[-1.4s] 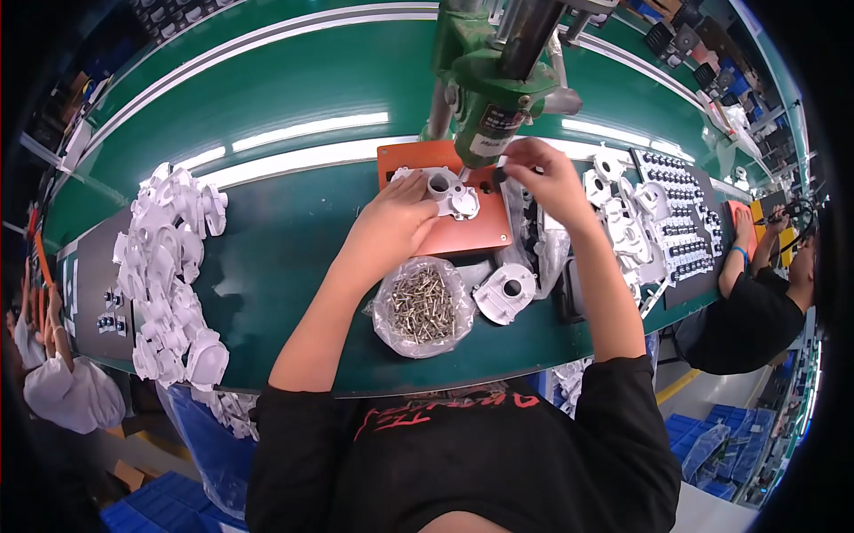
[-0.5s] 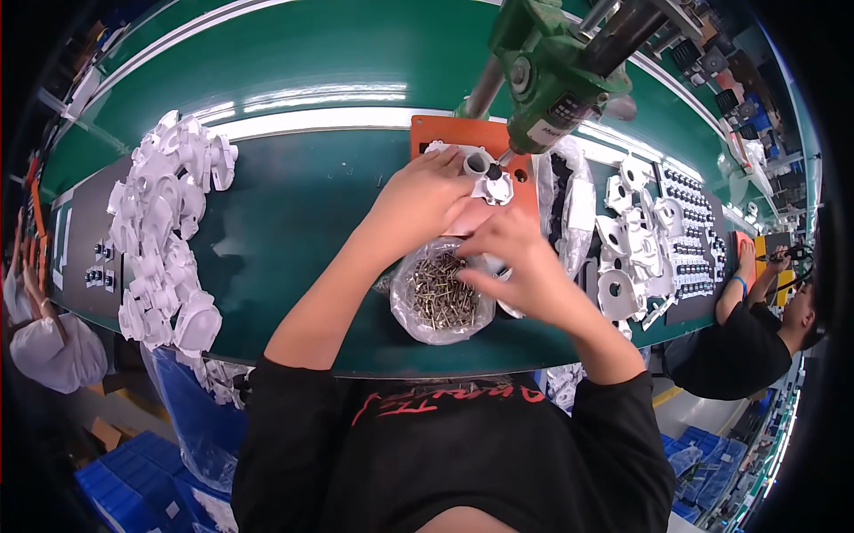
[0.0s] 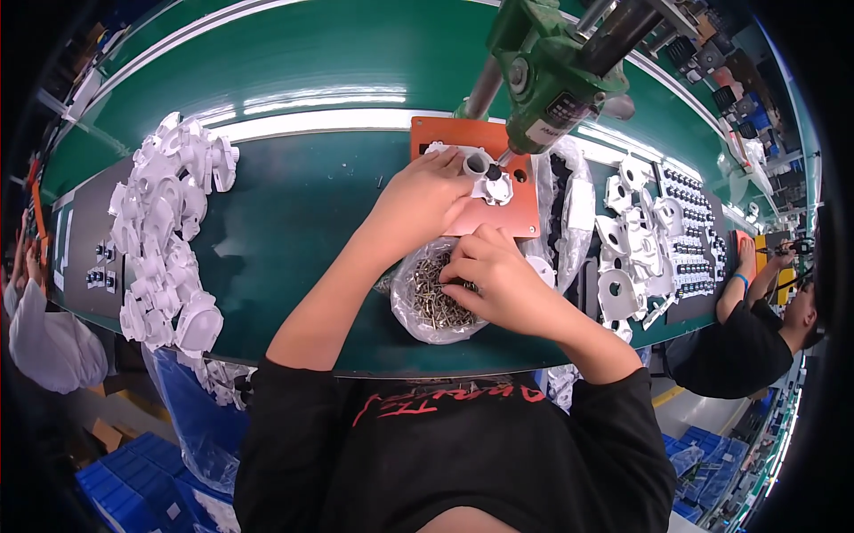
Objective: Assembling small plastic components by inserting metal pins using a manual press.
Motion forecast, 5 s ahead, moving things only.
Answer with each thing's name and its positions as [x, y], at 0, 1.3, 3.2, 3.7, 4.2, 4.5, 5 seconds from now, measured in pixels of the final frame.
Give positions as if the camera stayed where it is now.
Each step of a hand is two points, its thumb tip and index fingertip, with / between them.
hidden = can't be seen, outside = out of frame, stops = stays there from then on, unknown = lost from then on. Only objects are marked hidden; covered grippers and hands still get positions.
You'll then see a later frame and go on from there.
white plastic housing with round socket: [478, 173] [478, 174] [470, 175] [484, 171] [483, 169] [446, 111] [454, 60]
metal press lever: hidden hidden [695, 176] [622, 211] [661, 65] [621, 65] [621, 65]
left hand: [462, 198]/[459, 189] [464, 197]/[460, 188] [462, 210]/[470, 189] [462, 207]/[471, 181] [475, 173]/[467, 142] [436, 125]/[418, 102] [280, 203]/[252, 166]
right hand: [453, 289]/[450, 280] [494, 166]/[504, 156] [551, 423]/[591, 340] [550, 358]/[562, 342] unknown

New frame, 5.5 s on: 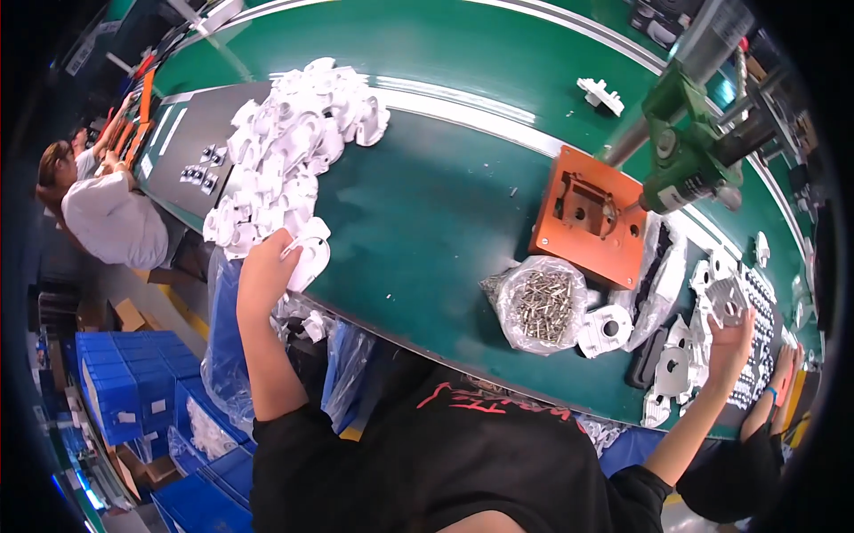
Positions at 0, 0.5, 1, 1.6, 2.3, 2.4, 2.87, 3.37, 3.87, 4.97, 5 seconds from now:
white plastic housing with round socket: [306, 253] [610, 254] [670, 275] [679, 272] [680, 277] [682, 279] [650, 248] [601, 208] [603, 209] [607, 215] [607, 215]
flat white plastic cover with hole: [726, 301] [614, 312] [679, 273] [694, 268] [693, 274] [694, 276] [655, 255] hidden hidden hidden hidden
left hand: [294, 251]/[284, 243] [582, 276]/[585, 240] [658, 293]/[670, 250] [655, 296]/[677, 260] [652, 303]/[674, 270] [653, 310]/[672, 277] [626, 267]/[627, 249] [583, 221]/[583, 210] [582, 215]/[592, 204] [587, 231]/[589, 219] [586, 230]/[589, 218]
right hand: [747, 315]/[744, 297] [626, 312]/[644, 288] [649, 304]/[691, 258] [692, 289]/[715, 243] [685, 274]/[716, 237] [682, 275]/[708, 234] [704, 270]/[708, 237] [641, 274]/[645, 270] [647, 269]/[651, 262] [640, 240]/[641, 228] [640, 240]/[641, 227]

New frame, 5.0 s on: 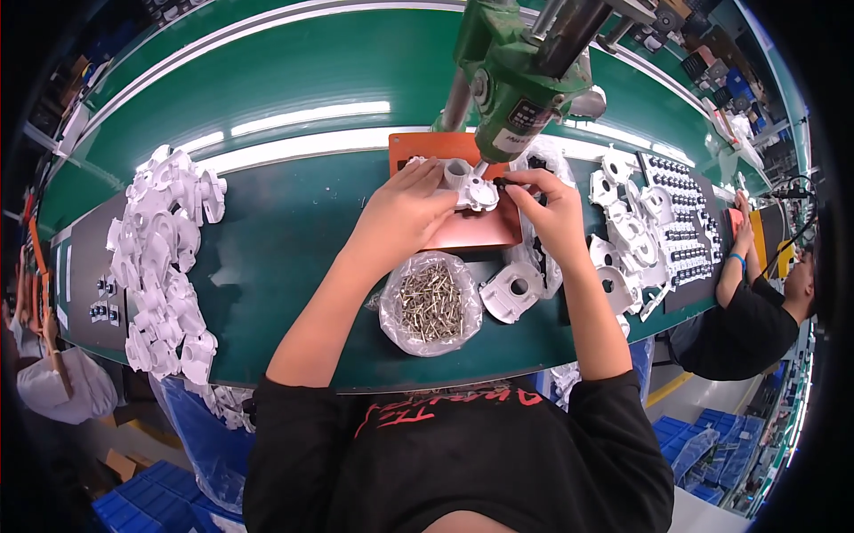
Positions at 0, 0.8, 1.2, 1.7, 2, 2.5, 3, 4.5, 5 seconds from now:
white plastic housing with round socket: [462, 184] [451, 186] [451, 186] [452, 186] [453, 187] [454, 188] [453, 188] [455, 187] [440, 185]
small black plastic piece: [502, 181] [471, 178] stops
right hand: [511, 190]/[508, 176] [482, 189]/[478, 175] [480, 189]/[479, 178] [481, 204]/[478, 188] [460, 278]/[456, 264] [436, 304]/[434, 292] [468, 254]/[473, 249] [556, 126]/[551, 121] outside

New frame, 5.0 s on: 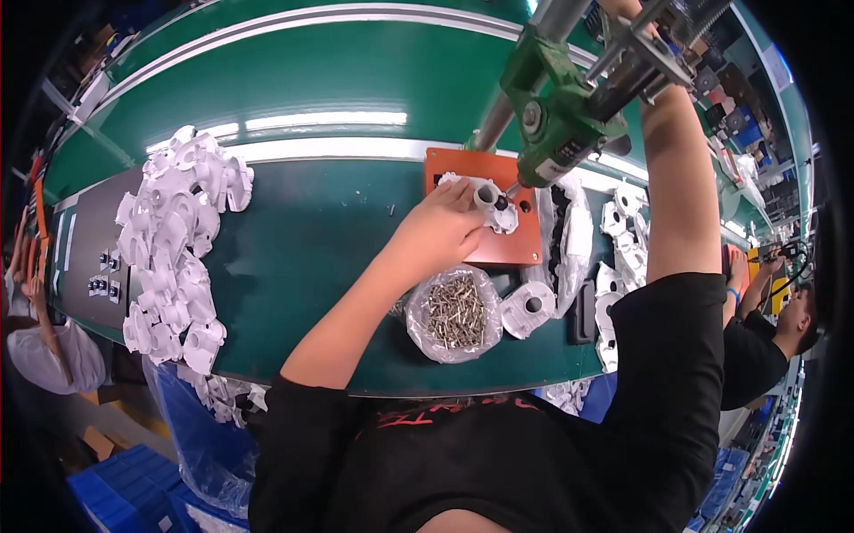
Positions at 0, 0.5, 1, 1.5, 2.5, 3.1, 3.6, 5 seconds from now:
white plastic housing with round socket: [487, 204] [515, 208] [535, 211] [536, 224] [405, 107] [514, 120] stops
white plastic housing with round socket: [203, 345] [203, 345] [203, 345] [203, 345] [203, 345] [217, 331] [545, 269] [512, 202]
flat white plastic cover with hole: [608, 313] [608, 313] [608, 313] [608, 313] [622, 315] [610, 275] [577, 264] hidden
metal press lever: hidden [728, 163] [623, 245] [682, 112] [631, 108] stops
left hand: [482, 230]/[480, 220] [485, 230]/[477, 223] [482, 227]/[475, 218] [494, 209]/[495, 171] [398, 119]/[367, 76] [212, 318]/[198, 317] [496, 240]/[496, 223] [480, 212]/[492, 201]

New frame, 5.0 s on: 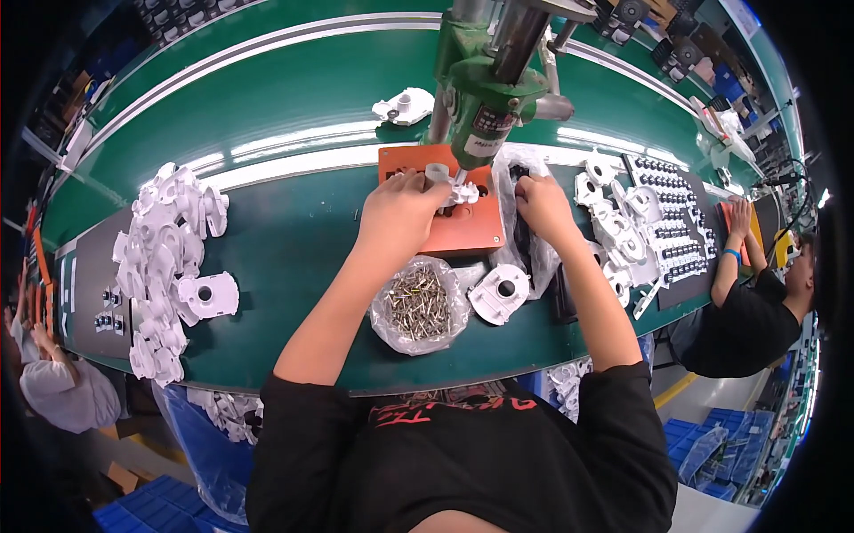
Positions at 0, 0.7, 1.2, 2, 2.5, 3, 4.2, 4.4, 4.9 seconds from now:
small black plastic piece: hidden [515, 171] [457, 187] stops
left hand: [426, 203]/[435, 190] [429, 214]/[427, 204] stops
right hand: [521, 195]/[521, 188] [521, 183]/[516, 176] [463, 193]/[466, 187] [462, 212]/[459, 192] [437, 314]/[433, 303] [432, 316]/[431, 308] [472, 185]/[468, 176] [473, 182]/[464, 171] [465, 185]/[462, 179]

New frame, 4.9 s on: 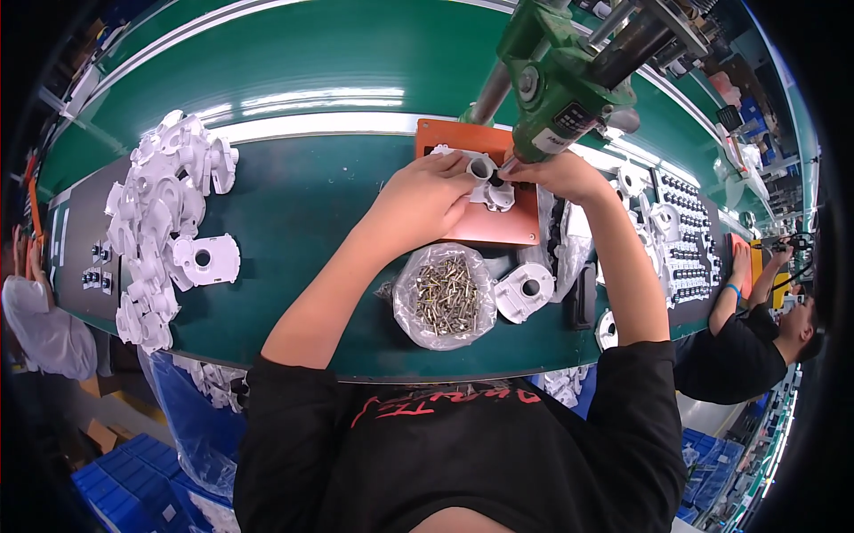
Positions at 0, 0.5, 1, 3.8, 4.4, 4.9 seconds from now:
white plastic housing with round socket: [482, 180] [482, 181] [481, 180] [490, 181] [390, 123] [345, 54]
metal press lever: hidden hidden hidden [700, 130] [636, 80] [636, 80]
small black plastic piece: [496, 179] [496, 179] [496, 179] [496, 179] [401, 101] hidden
flat white plastic cover with hole: hidden hidden hidden [653, 309] [653, 309] [632, 295]
left hand: [460, 198]/[464, 186] [462, 197]/[466, 184] [458, 195]/[466, 182] [480, 183]/[482, 147] [398, 117]/[389, 90] [287, 148]/[261, 124]
right hand: [504, 174]/[501, 166] [505, 178]/[501, 170] [500, 174]/[498, 173] [788, 186]/[790, 155] [640, 254]/[650, 231] [625, 302]/[636, 287]

